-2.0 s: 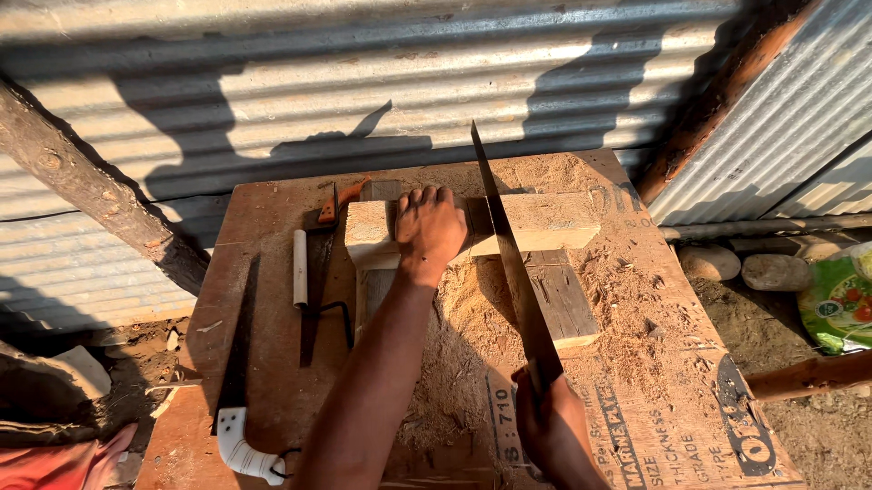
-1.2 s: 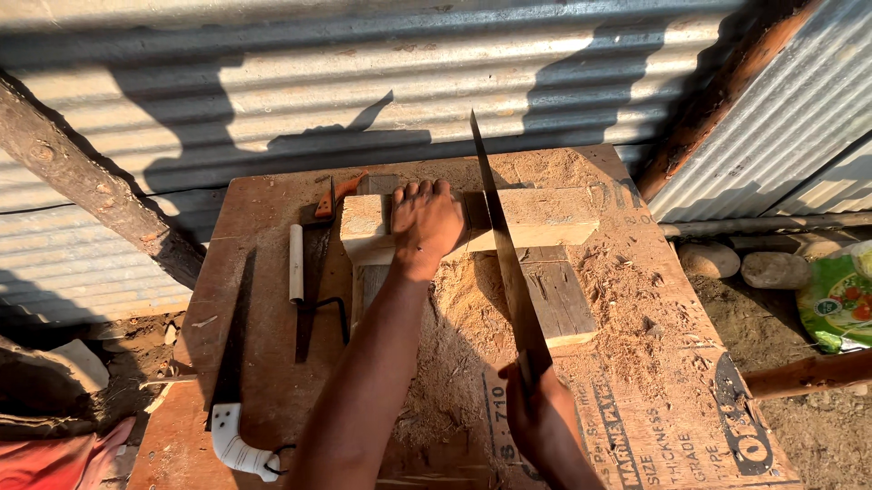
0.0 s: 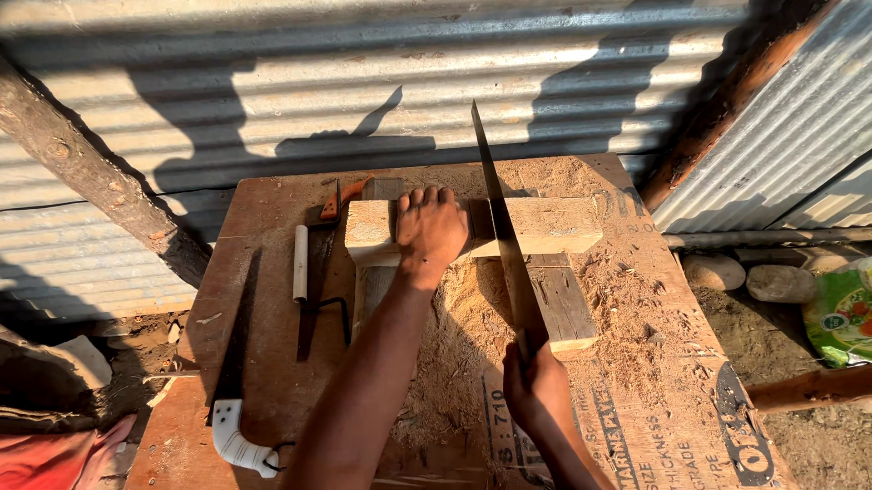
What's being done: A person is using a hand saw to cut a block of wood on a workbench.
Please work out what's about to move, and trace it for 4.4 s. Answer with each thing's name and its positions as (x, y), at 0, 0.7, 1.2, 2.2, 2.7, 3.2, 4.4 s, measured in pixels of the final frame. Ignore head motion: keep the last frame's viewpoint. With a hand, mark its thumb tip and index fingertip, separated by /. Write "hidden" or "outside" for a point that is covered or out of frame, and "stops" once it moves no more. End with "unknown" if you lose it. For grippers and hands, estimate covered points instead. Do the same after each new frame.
hand saw with long dark blade: (511, 256) (507, 261) (510, 257) (504, 236) (519, 264) (523, 225) (500, 226)
thick pale wooden block: (474, 227) (472, 227) (472, 226) (472, 223) (473, 224) (478, 257) (476, 230)
left hand: (460, 209)/(446, 201) (458, 206)/(447, 201) (457, 205)/(445, 201) (441, 220)/(441, 200) (455, 200)/(446, 198) (472, 254)/(455, 232) (470, 260)/(451, 205)
right hand: (510, 346)/(513, 355) (508, 349)/(514, 342) (510, 344)/(514, 346) (505, 315)/(510, 320) (529, 355)/(524, 372) (523, 309)/(523, 310) (499, 301)/(501, 308)

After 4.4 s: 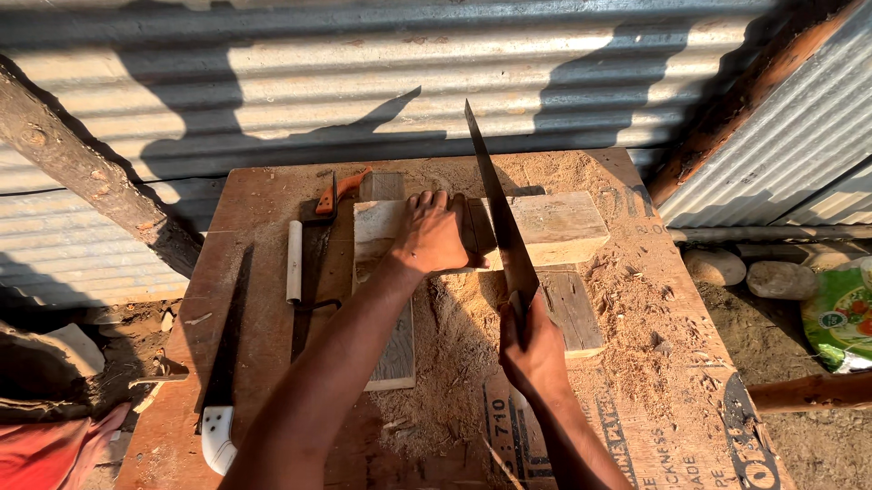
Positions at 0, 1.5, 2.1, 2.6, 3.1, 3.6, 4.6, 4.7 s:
hand saw with long dark blade: (507, 231) (510, 259) (506, 233) (503, 233) (503, 232) (504, 230) (507, 240) (509, 266)
right hand: (504, 311)/(506, 318) (510, 347)/(509, 352) (508, 319)/(510, 321) (504, 312)/(506, 307) (508, 314)/(511, 310) (499, 312)/(503, 319) (510, 323)/(512, 323) (515, 354)/(518, 353)

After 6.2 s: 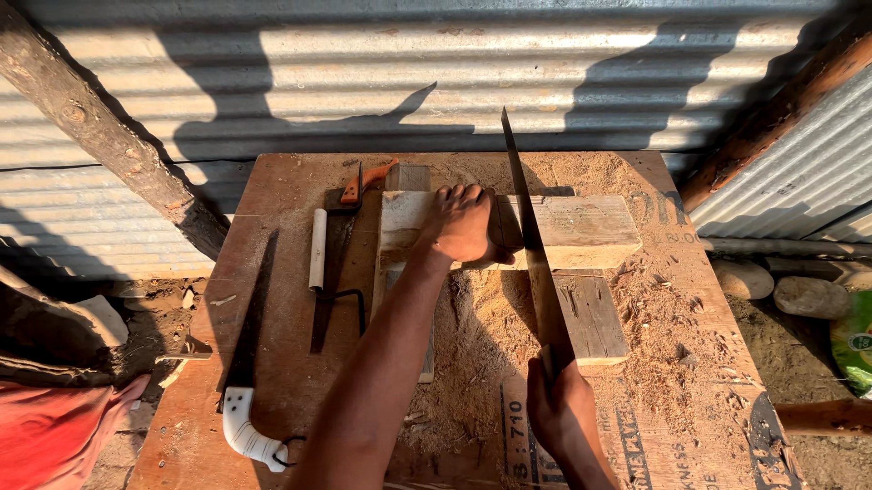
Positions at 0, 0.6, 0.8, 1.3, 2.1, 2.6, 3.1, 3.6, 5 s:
hand saw with long dark blade: (535, 259) (541, 258) (534, 227) (535, 230) (540, 254) (540, 251) (542, 271) (539, 239) (541, 244)
left hand: (517, 265)/(487, 204) (513, 262)/(487, 204) (513, 268)/(489, 201) (517, 266)/(490, 202) (518, 260)/(491, 206) (510, 254)/(491, 204) (495, 234)/(487, 206) (513, 260)/(490, 195) (516, 255)/(493, 191)
right hand: (536, 354)/(543, 369) (540, 360)/(542, 376) (533, 316)/(533, 325) (534, 325)/(536, 329) (539, 353)/(540, 359) (535, 350)/(539, 356) (540, 370)/(545, 369) (542, 328)/(545, 332) (547, 347)/(551, 327)

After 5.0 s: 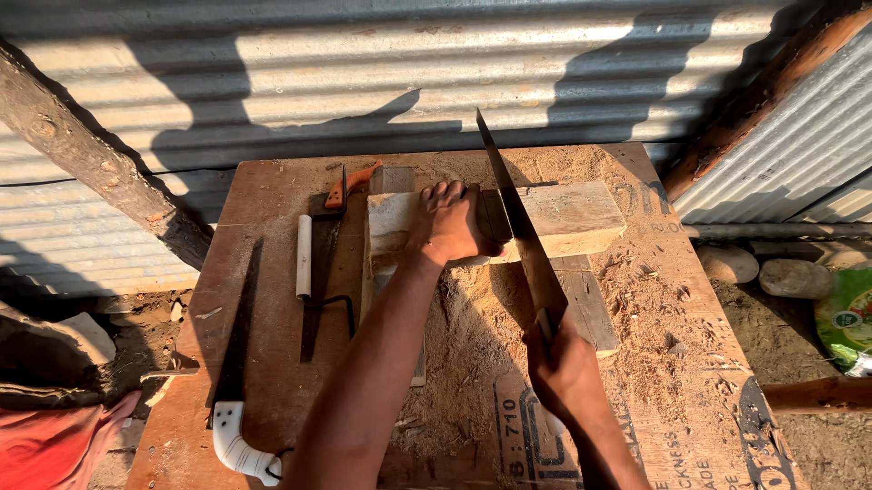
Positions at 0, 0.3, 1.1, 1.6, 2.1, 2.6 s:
hand saw with long dark blade: (527, 242) (529, 237) (536, 262) (537, 256) (537, 249) (531, 237)
right hand: (537, 345)/(541, 325) (534, 327)/(538, 327) (546, 353)/(545, 363) (544, 344)/(544, 351) (542, 335)/(541, 340) (539, 328)/(542, 322)

